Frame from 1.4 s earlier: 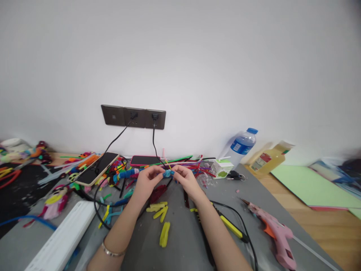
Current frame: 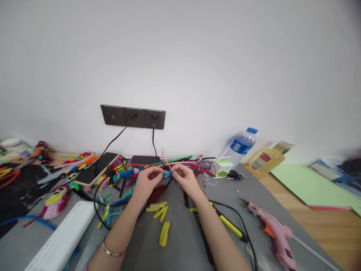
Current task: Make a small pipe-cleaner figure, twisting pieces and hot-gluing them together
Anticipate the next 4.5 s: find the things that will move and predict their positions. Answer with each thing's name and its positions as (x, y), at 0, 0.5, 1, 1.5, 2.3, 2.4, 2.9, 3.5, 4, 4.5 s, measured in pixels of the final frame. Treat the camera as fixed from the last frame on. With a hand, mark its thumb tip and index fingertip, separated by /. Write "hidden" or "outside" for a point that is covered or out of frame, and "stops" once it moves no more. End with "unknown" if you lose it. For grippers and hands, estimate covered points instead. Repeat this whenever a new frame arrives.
left hand: (163, 175)/(164, 174) (164, 176)/(165, 176) (165, 177)/(165, 177) (168, 178)/(167, 177) stops

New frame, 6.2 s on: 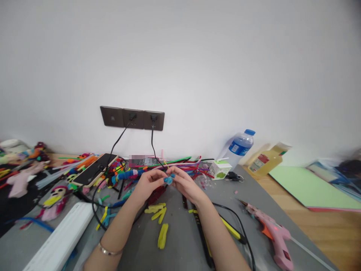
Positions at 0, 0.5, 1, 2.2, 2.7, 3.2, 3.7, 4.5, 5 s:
small blue pipe-cleaner coil: (169, 180) (169, 180) (169, 181) (170, 175) (169, 174) (170, 174) (173, 171) (170, 172) (168, 172)
left hand: (170, 179)/(167, 179) (170, 179)/(167, 179) (170, 179)/(167, 179) (144, 168)/(147, 163) (143, 166)/(143, 154) (142, 166)/(142, 154) (169, 170)/(171, 174) (171, 170)/(169, 175) (167, 171)/(165, 175)
right hand: (170, 175)/(168, 174) (170, 176)/(168, 174) (170, 176)/(168, 174) (167, 179)/(168, 174) (168, 178)/(167, 173) (169, 178)/(168, 173) (170, 175)/(169, 169) (169, 177)/(168, 171) (175, 168)/(175, 169)

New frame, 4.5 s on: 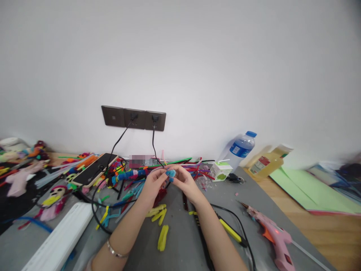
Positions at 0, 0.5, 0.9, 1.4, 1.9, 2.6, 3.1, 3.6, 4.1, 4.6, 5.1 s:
left hand: (172, 171)/(169, 176) (168, 172)/(165, 175) (167, 173)/(166, 175) stops
right hand: (169, 178)/(169, 172) (176, 169)/(175, 170) (174, 172)/(174, 173) (173, 171)/(175, 173) (173, 173)/(176, 173) (172, 175)/(171, 171) (172, 176)/(171, 172) stops

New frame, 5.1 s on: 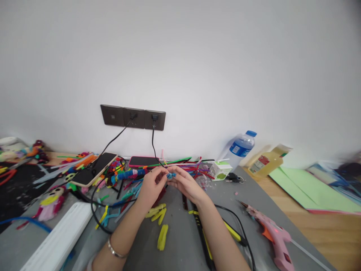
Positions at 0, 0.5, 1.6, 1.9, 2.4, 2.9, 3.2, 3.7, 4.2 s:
right hand: (172, 175)/(168, 171) (172, 175)/(168, 171) (182, 165)/(172, 164) (177, 168)/(171, 165) (172, 172)/(166, 168) stops

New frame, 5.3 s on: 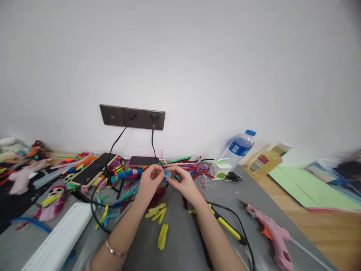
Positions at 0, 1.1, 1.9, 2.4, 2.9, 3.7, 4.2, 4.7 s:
small blue pipe-cleaner coil: (168, 174) (177, 165) (169, 173) (170, 172) (172, 173) hidden hidden hidden
dark red pipe-cleaner piece: (159, 194) (164, 177) (162, 176) (162, 176) (163, 175) (162, 173) (158, 173) (163, 182)
left hand: (167, 172)/(163, 173) (169, 181)/(165, 175) (167, 178)/(164, 176) (167, 179)/(167, 176) (167, 178)/(170, 173) (167, 177)/(170, 170) (166, 173)/(163, 172) (174, 178)/(169, 182)
right hand: (166, 179)/(165, 172) (175, 167)/(176, 164) (170, 175)/(165, 169) (170, 172)/(167, 167) (172, 172)/(173, 171) (176, 194)/(169, 198) (208, 205)/(203, 208) (169, 196)/(168, 187)

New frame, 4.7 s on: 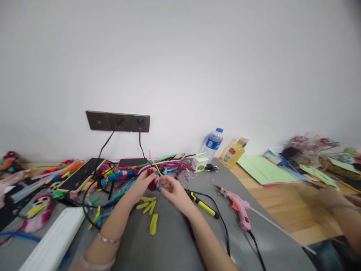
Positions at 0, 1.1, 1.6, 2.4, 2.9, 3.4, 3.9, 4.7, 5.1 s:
dark red pipe-cleaner piece: (152, 176) (143, 165) (148, 166) (147, 165) (147, 165) (141, 164) stops
pink hot glue gun: (238, 203) (238, 203) (239, 203) (195, 143) (176, 157) (166, 166) stops
left hand: (161, 172)/(157, 177) (146, 170)/(145, 164) (152, 171)/(149, 163) (155, 170)/(153, 165) (151, 170)/(150, 164) (143, 167)/(145, 161) stops
right hand: (158, 189)/(156, 182) (240, 206)/(247, 215) (237, 209)/(243, 222) (189, 155)/(187, 150) (177, 162)/(171, 165) (166, 172)/(163, 179) (166, 173)/(166, 182) (166, 173)/(168, 184) (164, 175)/(168, 184)

